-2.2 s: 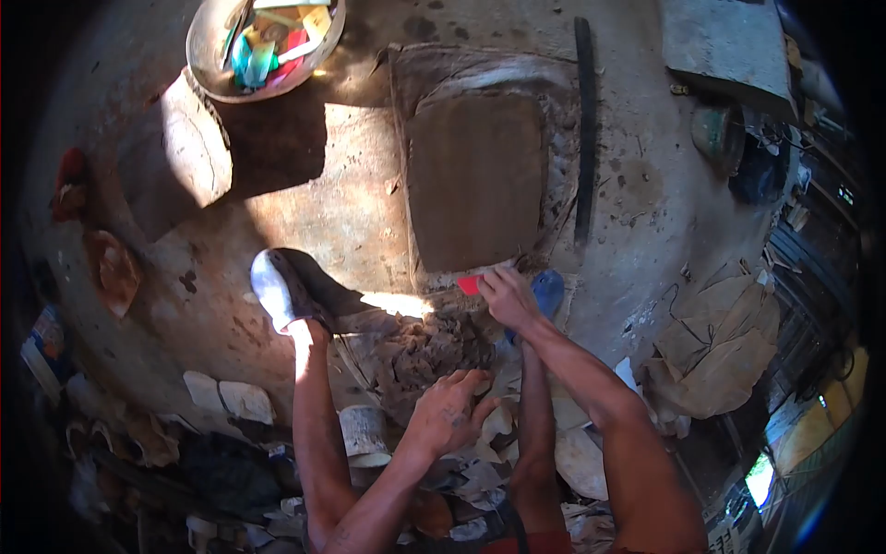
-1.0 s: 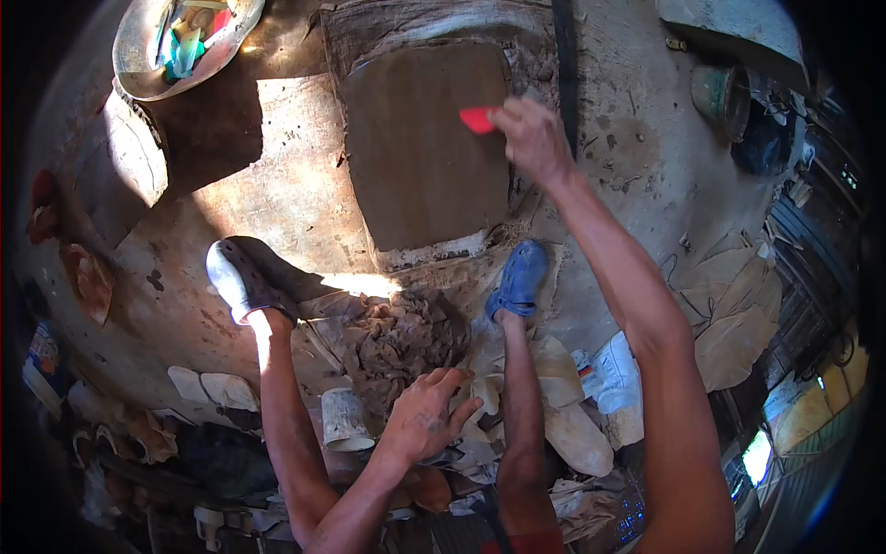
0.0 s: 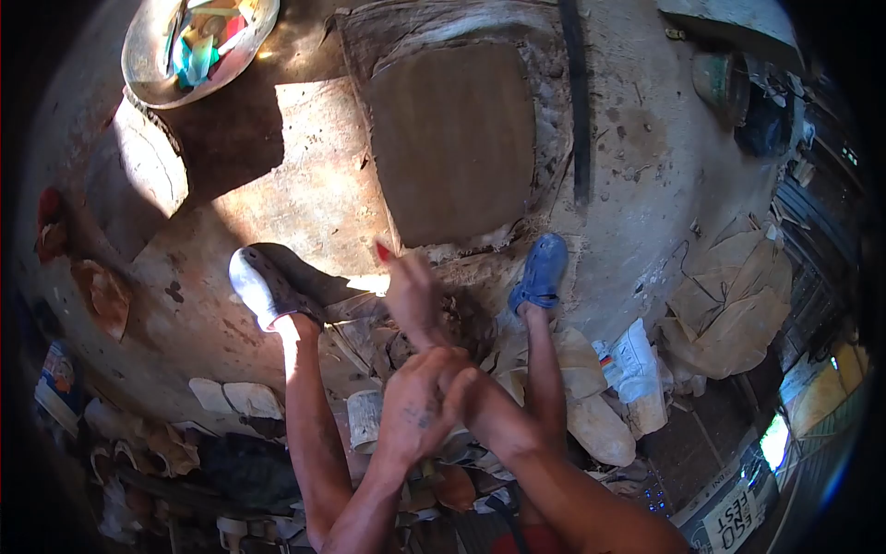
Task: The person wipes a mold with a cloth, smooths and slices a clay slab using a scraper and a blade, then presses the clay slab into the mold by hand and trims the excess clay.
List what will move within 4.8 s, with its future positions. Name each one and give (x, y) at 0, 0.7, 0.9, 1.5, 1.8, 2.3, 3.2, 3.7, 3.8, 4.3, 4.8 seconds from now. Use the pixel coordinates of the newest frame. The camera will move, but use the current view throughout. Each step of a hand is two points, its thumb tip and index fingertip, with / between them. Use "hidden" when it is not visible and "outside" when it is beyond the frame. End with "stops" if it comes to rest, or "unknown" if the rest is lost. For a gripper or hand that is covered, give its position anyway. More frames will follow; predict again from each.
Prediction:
red plastic scraper: (383, 252) (501, 54) (383, 75) (395, 297) stops
long black cutting blade: (579, 90) (579, 90) (579, 90) (579, 90) (579, 90) (603, 156) (709, 149) (494, 153) (470, 125) (412, 83) (405, 87)
left hand: (472, 376)/(461, 359) (460, 366)/(447, 348) (459, 363)/(445, 344) (462, 348)/(452, 337) (491, 320)/(477, 312) (659, 91)/(656, 90) (693, 328)/(684, 316) (346, 146)/(363, 92) (327, 116)/(330, 91) (272, 108)/(277, 88) (271, 110)/(277, 96)
right hand: (397, 266)/(392, 257) (476, 70)/(480, 67) (402, 91)/(398, 90) (505, 243)/(507, 239) (578, 159)/(593, 148) (641, 293)/(638, 281) (728, 307)/(724, 293) (648, 167)/(655, 146) (620, 123)/(621, 106) (561, 63)/(540, 39) (555, 62)/(530, 41)

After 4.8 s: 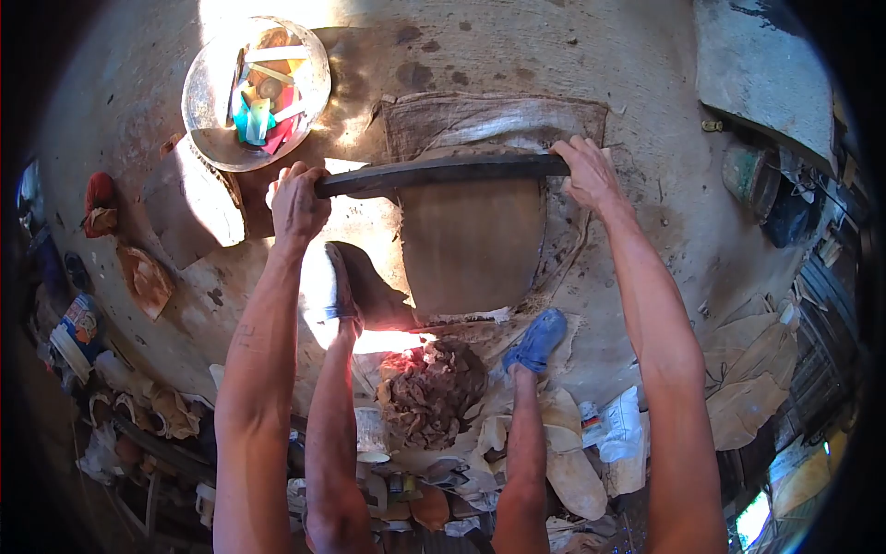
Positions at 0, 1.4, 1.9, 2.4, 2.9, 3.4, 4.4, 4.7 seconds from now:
long black cutting blade: (440, 169) (460, 188) (458, 183) (456, 183) (465, 236) (469, 309) (480, 352) (607, 224)
left hand: (320, 189)/(326, 176) (340, 202)/(349, 192) (338, 204)/(348, 192) (340, 206)/(349, 193) (356, 243)/(367, 233) (382, 310)/(387, 300) (405, 351)/(406, 322) (431, 330)/(391, 317)
right hand: (574, 174)/(555, 150) (576, 206)/(575, 178) (576, 202)/(577, 182) (576, 205)/(574, 184) (575, 261)/(573, 244) (563, 322)/(563, 305) (566, 355)/(568, 342) (587, 347)/(594, 337)

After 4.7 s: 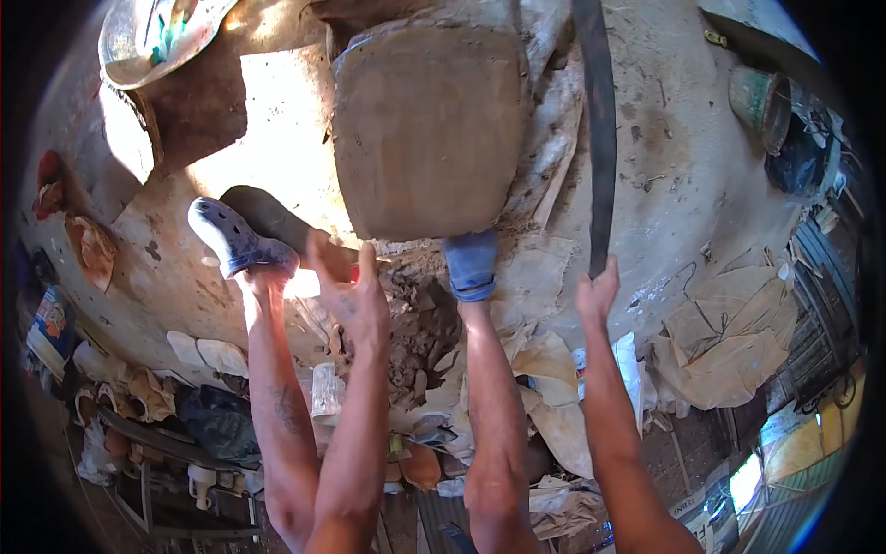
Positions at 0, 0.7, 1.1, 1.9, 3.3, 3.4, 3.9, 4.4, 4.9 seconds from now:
long black cutting blade: (602, 125) (589, 80) stops
brown clay slab: (429, 132) (428, 137) (428, 139) (235, 234) (92, 489) (93, 474) (70, 307) (88, 251) (93, 243)
left hand: (368, 248)/(316, 234) (407, 238)/(396, 235) (401, 236)/(396, 234) (317, 379)/(331, 262) unknown
right hand: (585, 277)/(594, 264) (478, 209)/(505, 213) (475, 209)/(492, 204) (510, 265)/(582, 221) (99, 457)/(91, 427) (103, 456)/(98, 429) (60, 286)/(53, 263) (77, 234)/(74, 212) (83, 239)/(80, 212)

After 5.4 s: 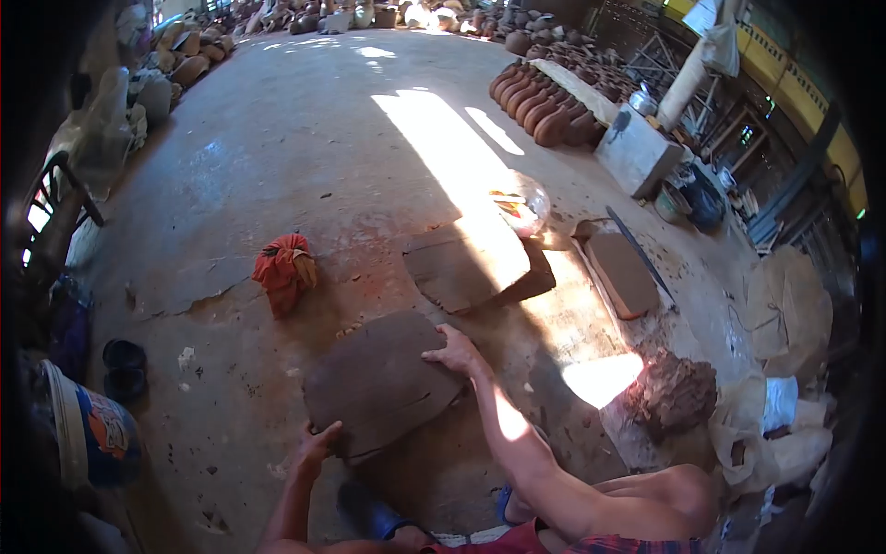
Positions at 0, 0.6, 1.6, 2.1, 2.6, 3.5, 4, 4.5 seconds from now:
brown clay slab: (383, 382) (404, 391) (406, 392) (403, 391) (401, 393) (403, 392) (395, 391) (391, 390)
left hand: (340, 422)/(328, 417) (310, 455)/(293, 432) (335, 406)/(321, 389) (357, 412)/(322, 394) (357, 413)/(323, 393) (352, 377)/(333, 351) (352, 388)/(325, 353) (351, 385)/(327, 354)
right hand: (422, 355)/(437, 326) (449, 374)/(470, 347) (449, 374)/(468, 348) (453, 376)/(467, 347) (451, 376)/(465, 346) (436, 342)/(443, 319) (381, 388)/(380, 346) (378, 388)/(377, 339)

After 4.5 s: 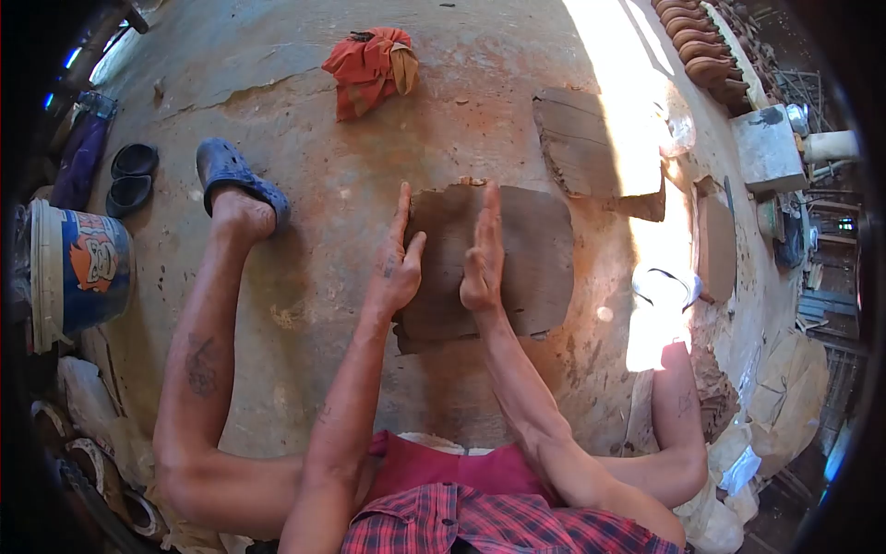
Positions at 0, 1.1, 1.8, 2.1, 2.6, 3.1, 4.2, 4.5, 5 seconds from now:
left hand: (422, 236)/(403, 184) (362, 254)/(384, 231) (394, 257)/(373, 230) (396, 254)/(376, 224) (393, 244)/(387, 218) (395, 249)/(392, 226) (396, 217)/(396, 198) (399, 214)/(402, 197) (402, 221)/(403, 204)
right hand: (477, 262)/(493, 190) (371, 271)/(403, 186) (411, 185)/(481, 160) (382, 227)/(447, 172) (403, 292)/(410, 214) (463, 262)/(519, 221) (528, 203)/(488, 218) (497, 194)/(480, 218) (508, 212)/(485, 223)

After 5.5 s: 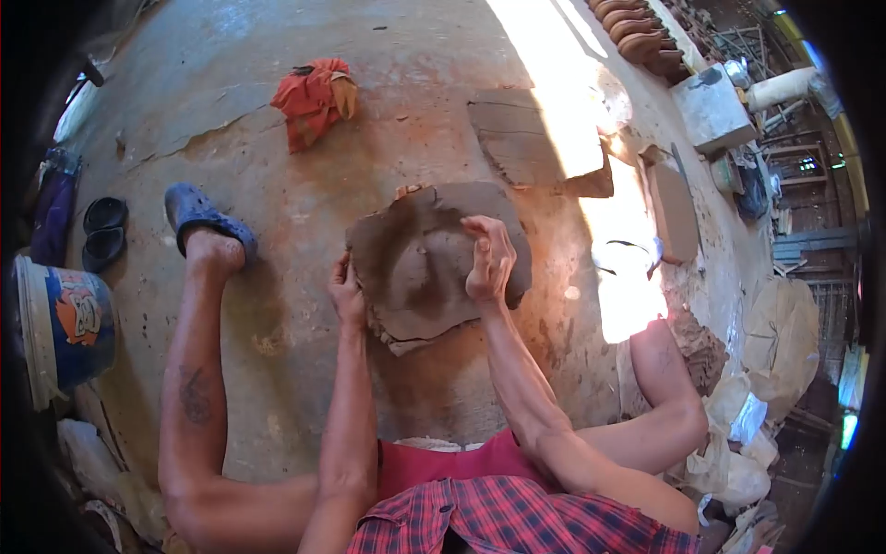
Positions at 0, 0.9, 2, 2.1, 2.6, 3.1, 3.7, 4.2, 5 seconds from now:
brown clay slab: (435, 263) (426, 258) (433, 266) (434, 265) (433, 259) (443, 301) (447, 317) (438, 321) (435, 322)
left hand: (354, 251)/(355, 241) (360, 265)/(355, 250) (362, 258)/(361, 245) (363, 258)/(361, 244) (363, 255)/(363, 242) (356, 269)/(363, 259) (388, 330)/(362, 316) (384, 298)/(363, 291) (376, 319)/(349, 317)
right hand: (473, 223)/(463, 212) (397, 165)/(403, 131) (353, 243)/(345, 186) (352, 249)/(344, 193) (481, 181)/(508, 176) (516, 293)/(524, 282) (403, 304)/(399, 237) (394, 290)/(411, 222) (404, 285)/(430, 215)

